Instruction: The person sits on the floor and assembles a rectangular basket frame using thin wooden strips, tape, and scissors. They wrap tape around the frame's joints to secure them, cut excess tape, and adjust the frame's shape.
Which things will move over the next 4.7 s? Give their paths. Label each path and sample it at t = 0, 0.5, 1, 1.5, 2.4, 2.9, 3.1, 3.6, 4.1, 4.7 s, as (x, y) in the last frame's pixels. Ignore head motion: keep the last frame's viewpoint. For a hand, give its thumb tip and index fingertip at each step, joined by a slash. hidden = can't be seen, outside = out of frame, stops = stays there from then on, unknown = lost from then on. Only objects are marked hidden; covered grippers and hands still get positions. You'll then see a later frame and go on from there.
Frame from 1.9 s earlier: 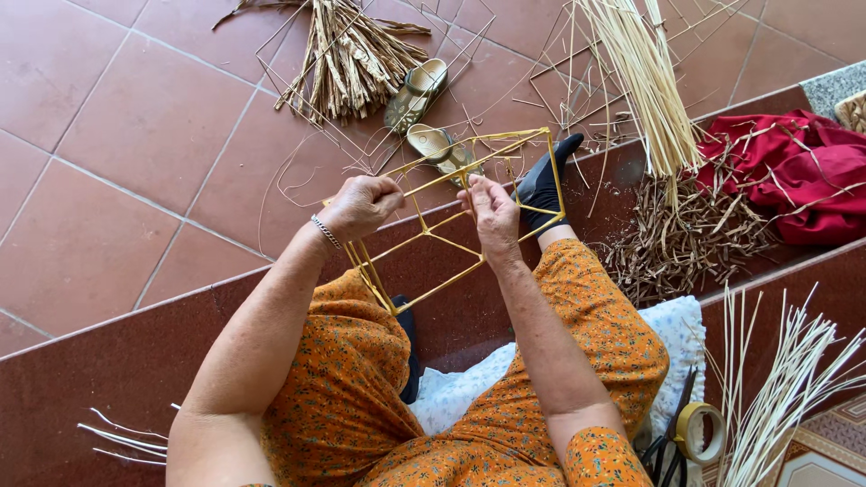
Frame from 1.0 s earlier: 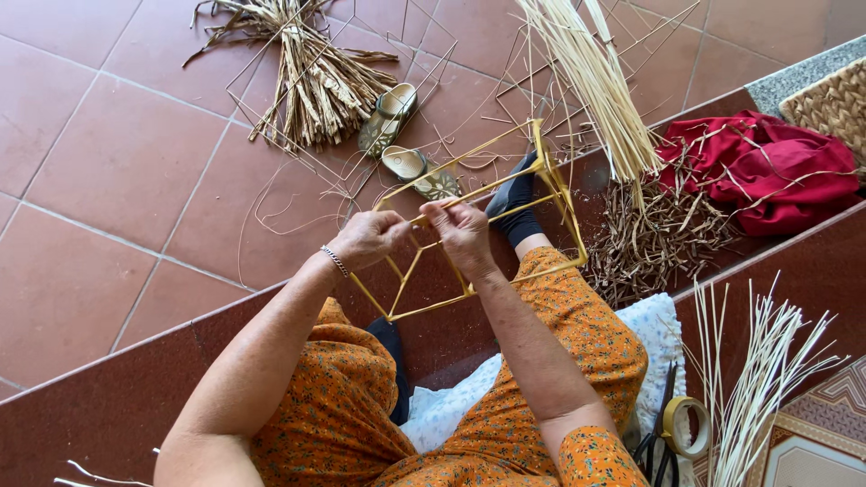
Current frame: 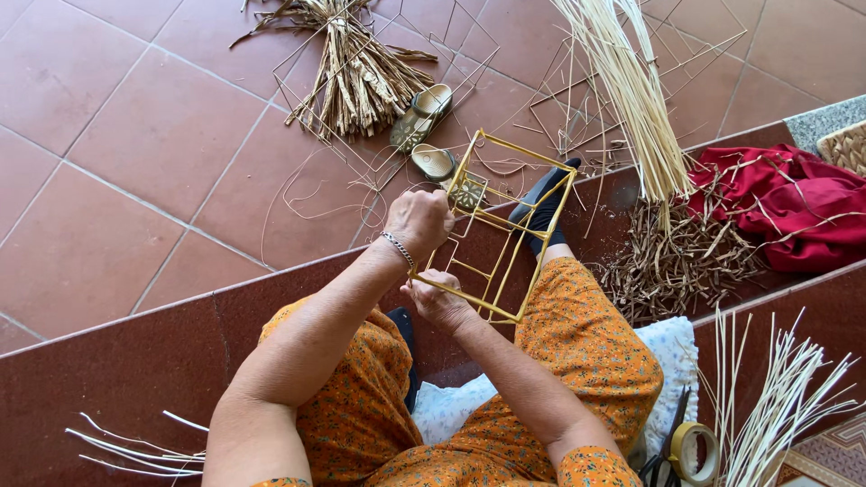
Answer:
yellow tape-wrapped wire basket frame: (490, 227) (493, 234) (487, 233) (323, 147) (103, 207) (93, 202) (104, 197) stops
bare beige wire basket frame: (382, 97) (382, 97) (382, 97) (382, 97) (382, 97) (382, 97) (382, 97) (366, 68) (387, 29) (491, 21)
left hand: (443, 208)/(439, 212) (457, 202)/(453, 202) (456, 253)/(443, 259) (269, 158)/(288, 165) (76, 230)/(90, 223) (203, 187)/(197, 175) (341, 166)/(333, 160) (371, 119)/(364, 119) (286, 57)/(273, 55) (306, 61)/(284, 58)
right hand: (404, 288)/(414, 289) (406, 292)/(419, 292) (405, 295)/(412, 292) (357, 321)/(349, 308) (419, 312)/(415, 305) (418, 323)/(416, 317) (419, 320)/(419, 314) (413, 319)/(411, 313) (415, 314)/(411, 307) (385, 215)/(379, 211)

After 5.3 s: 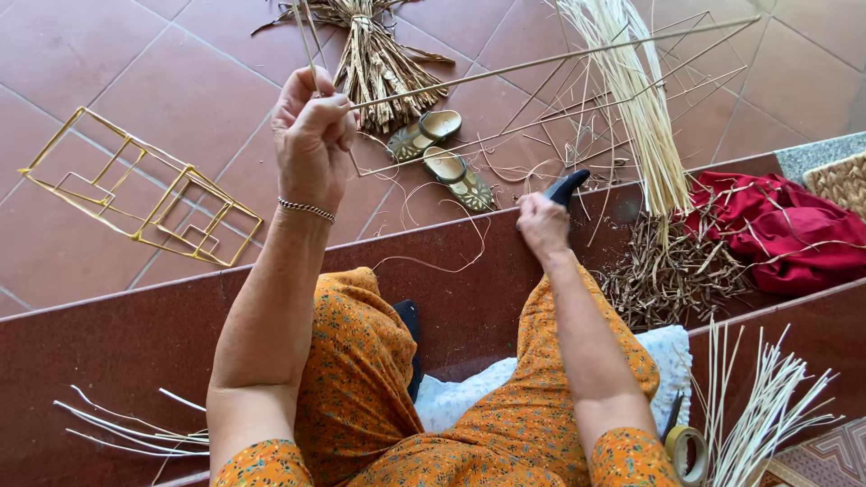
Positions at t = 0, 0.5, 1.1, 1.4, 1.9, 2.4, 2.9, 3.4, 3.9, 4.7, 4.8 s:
bare beige wire basket frame: (521, 88) (542, 64) (482, 87) (474, 95) (507, 101) (537, 115) (582, 105) (698, 138) (521, 157) (492, 154) (497, 152)
left hand: (342, 99)/(327, 87) (366, 111)/(349, 99) (393, 103)/(374, 100) (460, 126)/(447, 124) (525, 160)/(536, 135) (494, 266)/(487, 225) (504, 210)/(507, 210) (423, 197)/(412, 151) (418, 231)/(422, 226) (531, 256)/(538, 238) (535, 259)/(543, 239)
right hand: (524, 202)/(519, 206) (412, 189)/(417, 160) (497, 211)/(519, 185) (415, 250)/(426, 232) (534, 200)/(517, 208) (702, 184)/(661, 196) (755, 207)/(704, 215) (852, 222)/(792, 227) (658, 193)/(626, 205) (567, 262)/(547, 233) (562, 265)/(545, 235)

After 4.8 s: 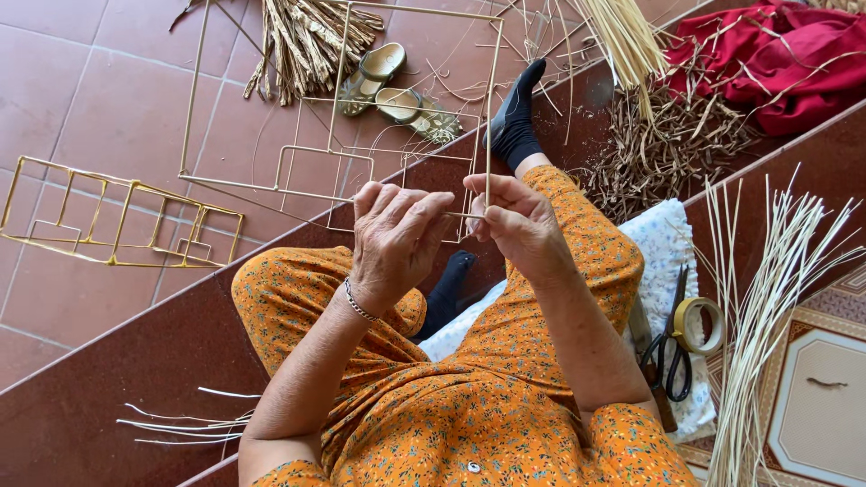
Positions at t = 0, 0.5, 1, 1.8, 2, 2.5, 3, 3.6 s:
left hand: (449, 217)/(447, 194) (474, 233)/(473, 200) (476, 240)/(472, 220) (478, 242)/(469, 235) (479, 244)/(472, 234) (479, 245)/(469, 235) (474, 245)/(473, 229) (476, 234)/(468, 230)
right hand: (490, 210)/(468, 181) (487, 214)/(469, 186) (496, 220)/(493, 217) (490, 242)/(494, 220) (479, 234)/(480, 218) (483, 237)/(487, 225) (487, 234)/(484, 220) (483, 236)/(495, 231)

